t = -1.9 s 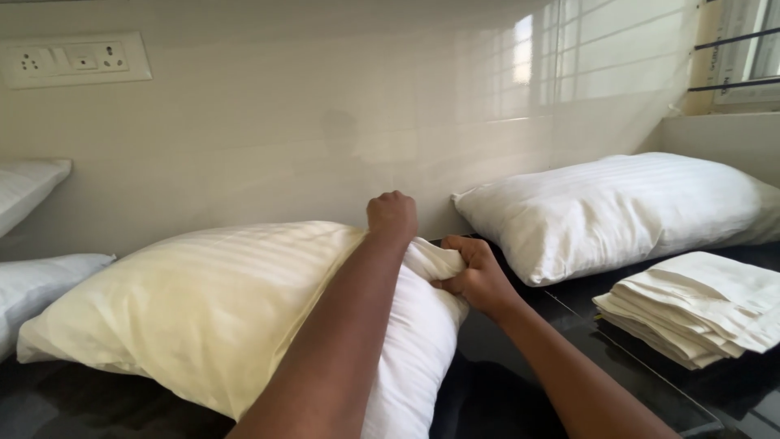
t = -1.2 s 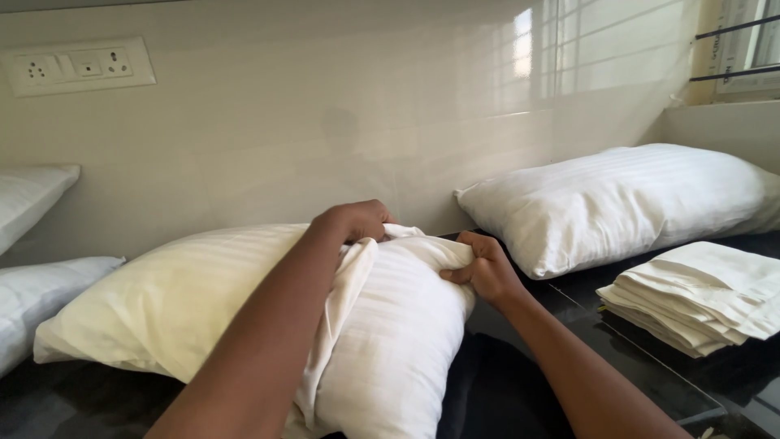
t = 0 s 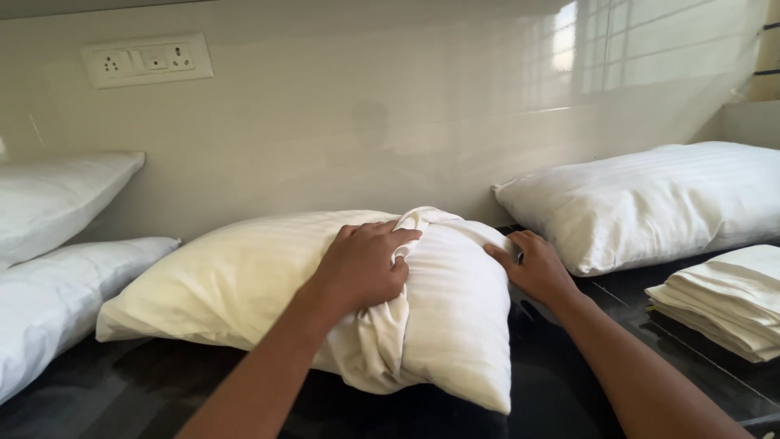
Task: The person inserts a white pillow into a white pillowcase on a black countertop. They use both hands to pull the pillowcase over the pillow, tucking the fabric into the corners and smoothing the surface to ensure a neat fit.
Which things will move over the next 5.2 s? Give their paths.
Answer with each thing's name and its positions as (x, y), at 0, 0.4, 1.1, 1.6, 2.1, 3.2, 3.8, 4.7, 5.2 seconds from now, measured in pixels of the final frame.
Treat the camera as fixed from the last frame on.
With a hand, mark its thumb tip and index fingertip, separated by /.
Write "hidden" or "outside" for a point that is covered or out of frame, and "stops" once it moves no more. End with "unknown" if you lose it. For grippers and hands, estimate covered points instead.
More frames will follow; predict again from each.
white pillow: (448, 305) (452, 270) (452, 260) (459, 256) (460, 260) (461, 262) (459, 253) (439, 247) (442, 250)
off-white pillowcase: (262, 283) (274, 273) (280, 270) (287, 266) (287, 268) (287, 267) (284, 265) (279, 256) (274, 260)
left hand: (401, 266)/(414, 235) (408, 243)/(415, 225) (410, 316)/(427, 234) (424, 305)/(431, 229) (408, 317)/(440, 233) (406, 307)/(443, 223) (416, 318)/(359, 223) (375, 267)/(384, 222) (409, 262)/(384, 222)
right hand: (485, 250)/(506, 243) (478, 249)/(492, 258) (462, 274)/(478, 238) (470, 269)/(469, 252) (473, 269)/(474, 251) (473, 268)/(483, 246) (471, 262)/(475, 240) (473, 250)/(476, 235) (477, 253)/(480, 239)

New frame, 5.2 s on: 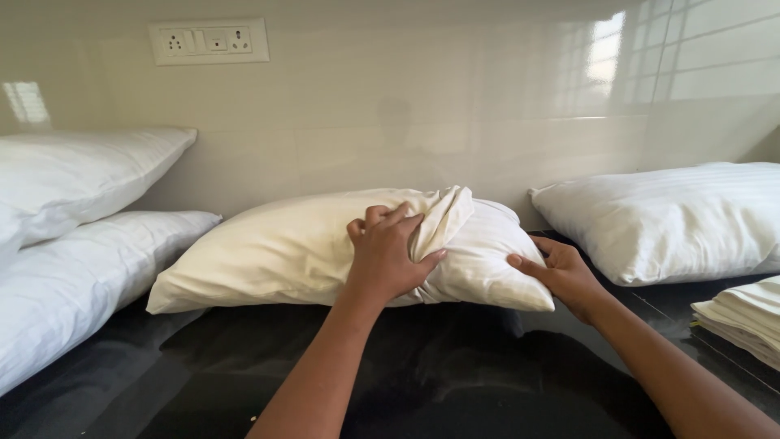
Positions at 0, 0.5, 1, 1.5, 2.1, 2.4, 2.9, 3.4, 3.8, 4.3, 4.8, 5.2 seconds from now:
white pillow: (475, 252) (474, 258) (470, 280) (472, 283) (471, 290) (466, 296) (454, 305) (460, 311) (474, 313) (463, 314) (467, 308) (455, 312)
off-white pillowcase: (311, 249) (310, 252) (304, 257) (304, 259) (304, 262) (296, 263) (287, 259) (289, 264) (295, 272) (299, 269) (296, 266) (293, 262)
left hand: (443, 262)/(420, 220) (409, 246)/(417, 204) (399, 255)/(413, 247) (400, 252)/(416, 241) (418, 256)/(418, 237) (442, 249)/(424, 234) (473, 223)/(503, 222) (471, 224)/(479, 229) (464, 229)/(467, 217) (476, 239)/(482, 238) (473, 237)/(472, 235) (459, 227)/(460, 225)
right hand: (511, 258)/(512, 245) (528, 240)/(519, 252) (535, 232)/(550, 228) (518, 243)/(530, 224) (519, 241)/(536, 226) (519, 241)/(527, 238) (505, 240)/(518, 254) (500, 251)/(509, 265) (502, 254)/(509, 265) (504, 254)/(509, 261) (508, 237)/(515, 239) (510, 242)/(517, 245)

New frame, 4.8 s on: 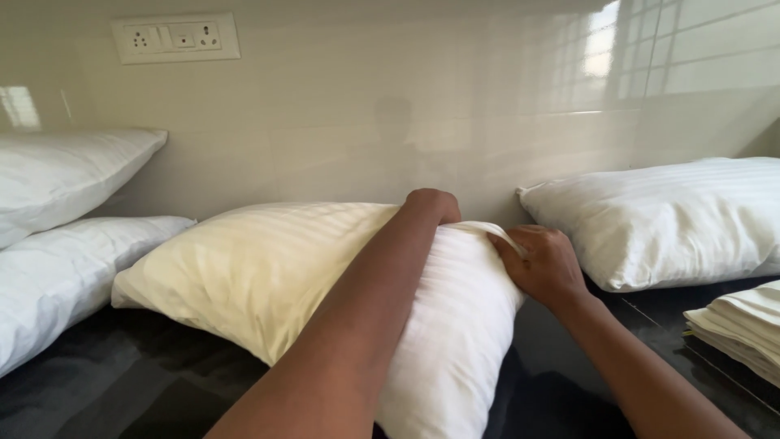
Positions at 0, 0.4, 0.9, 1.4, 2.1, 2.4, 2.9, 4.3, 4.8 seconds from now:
white pillow: (451, 315) (438, 319) (436, 319) (439, 312) (444, 303) (453, 294) (458, 278) (450, 245) (448, 245)
off-white pillowcase: (271, 271) (267, 267) (263, 266) (264, 269) (268, 266) (272, 267) (273, 267) (287, 259) (288, 257)
left hand: (459, 238)/(459, 236) (443, 229)/(446, 226) (413, 234)/(414, 240) (410, 236)/(412, 231) (419, 227)/(413, 220) (424, 252)/(420, 227) (415, 263)/(412, 232) (428, 317)/(384, 222) (422, 310)/(396, 219)
right hand: (493, 240)/(501, 241) (496, 245)/(505, 247) (497, 246)/(505, 247) (495, 238)/(507, 237) (466, 278)/(459, 245) (473, 268)/(466, 239) (483, 265)/(479, 243) (467, 274)/(451, 241) (469, 267)/(453, 236)

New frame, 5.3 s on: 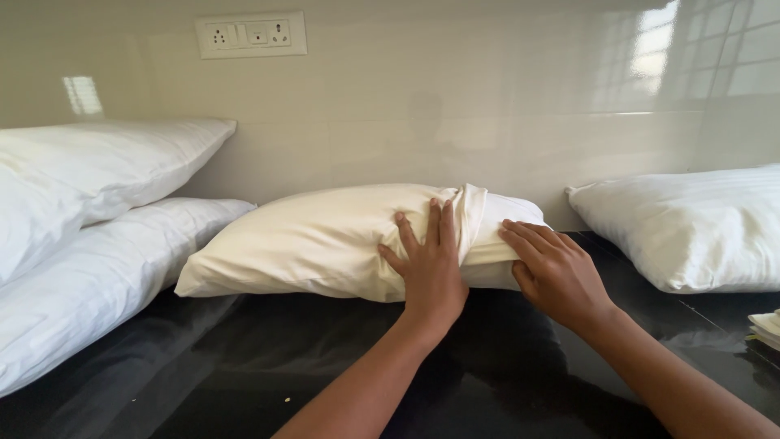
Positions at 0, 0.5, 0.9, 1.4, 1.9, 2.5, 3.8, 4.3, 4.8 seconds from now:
white pillow: (494, 241) (493, 242) (491, 244) (488, 243) (487, 244) (484, 245) (500, 244) (505, 260) (506, 260)
left hand: (445, 274)/(444, 205) (459, 280)/(438, 210) (442, 265)/(441, 216) (444, 260)/(437, 216) (445, 250)/(447, 210) (451, 244)/(450, 217) (456, 245)/(450, 213) (434, 255)/(433, 254) (442, 263)/(435, 267)
right hand: (517, 259)/(502, 230) (513, 271)/(502, 234) (505, 284)/(493, 225) (511, 278)/(495, 230) (508, 280)/(494, 233) (511, 282)/(495, 235) (505, 307)/(485, 272) (487, 259)/(494, 258) (471, 236)/(475, 235)

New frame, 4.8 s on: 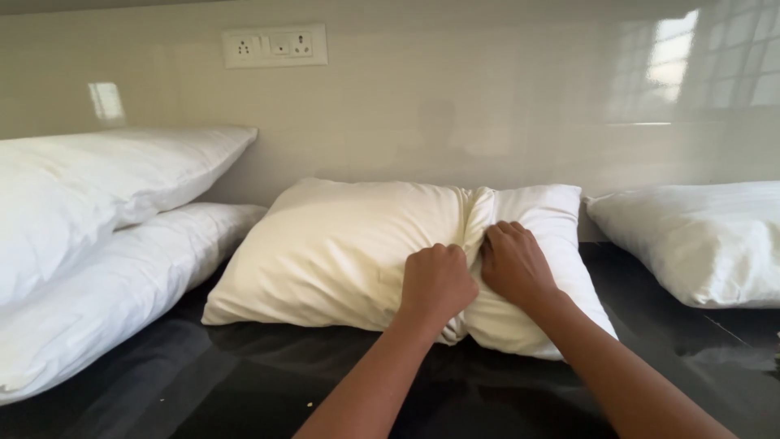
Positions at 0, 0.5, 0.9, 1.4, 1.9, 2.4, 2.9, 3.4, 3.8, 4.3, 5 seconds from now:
white pillow: (524, 271) (523, 293) (522, 298) (520, 296) (521, 298) (521, 302) (518, 305) (516, 307) (528, 306) (515, 304) (514, 303)
off-white pillowcase: (347, 256) (345, 262) (350, 266) (349, 263) (347, 261) (345, 266) (343, 263) (334, 265) stops
left hand: (459, 272)/(452, 276) (483, 232)/(468, 213) (477, 231)/(473, 225) (474, 232)/(466, 234) (477, 234)/(467, 238) (488, 228)/(472, 244) (506, 213)/(515, 194) (493, 209)/(487, 201) (478, 200)/(472, 193) (477, 215)/(459, 203) (464, 216)/(456, 212)
right hand: (489, 246)/(493, 244) (490, 251)/(494, 253) (497, 240)/(500, 241) (518, 222)/(521, 210) (521, 220)/(588, 201) (521, 228)/(550, 221) (525, 229)/(543, 222) (525, 232)/(542, 217) (528, 228)/(539, 222) (532, 229)/(540, 221) (538, 230)/(544, 224)

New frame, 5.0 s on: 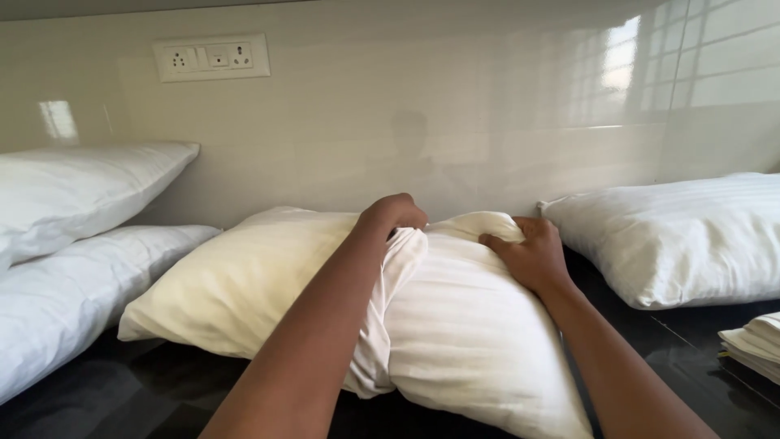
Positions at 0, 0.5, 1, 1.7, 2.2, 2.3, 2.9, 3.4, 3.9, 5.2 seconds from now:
white pillow: (466, 317) (468, 317) (467, 315) (464, 317) (467, 310) (467, 309) (455, 275) (452, 268) (456, 259) (445, 258)
off-white pillowcase: (274, 285) (274, 284) (262, 291) (266, 292) (271, 289) (270, 289) (276, 282) (283, 272) stops
left hand: (414, 226)/(407, 222) (412, 231)/(421, 233) (395, 250)/(399, 219) (390, 265)/(387, 235) (403, 275)/(388, 230) (406, 280)/(389, 224) (448, 316)/(375, 231) (399, 315)/(368, 232) (403, 287)/(372, 228) (393, 311)/(364, 229)
right hand: (484, 240)/(491, 232) (483, 239)/(492, 231) (483, 239)/(496, 233) (440, 259)/(456, 227) (420, 336)/(415, 239) (419, 326)/(417, 236) (434, 277)/(445, 243) (427, 286)/(435, 238) (440, 300)/(434, 233) (442, 282)/(436, 235)

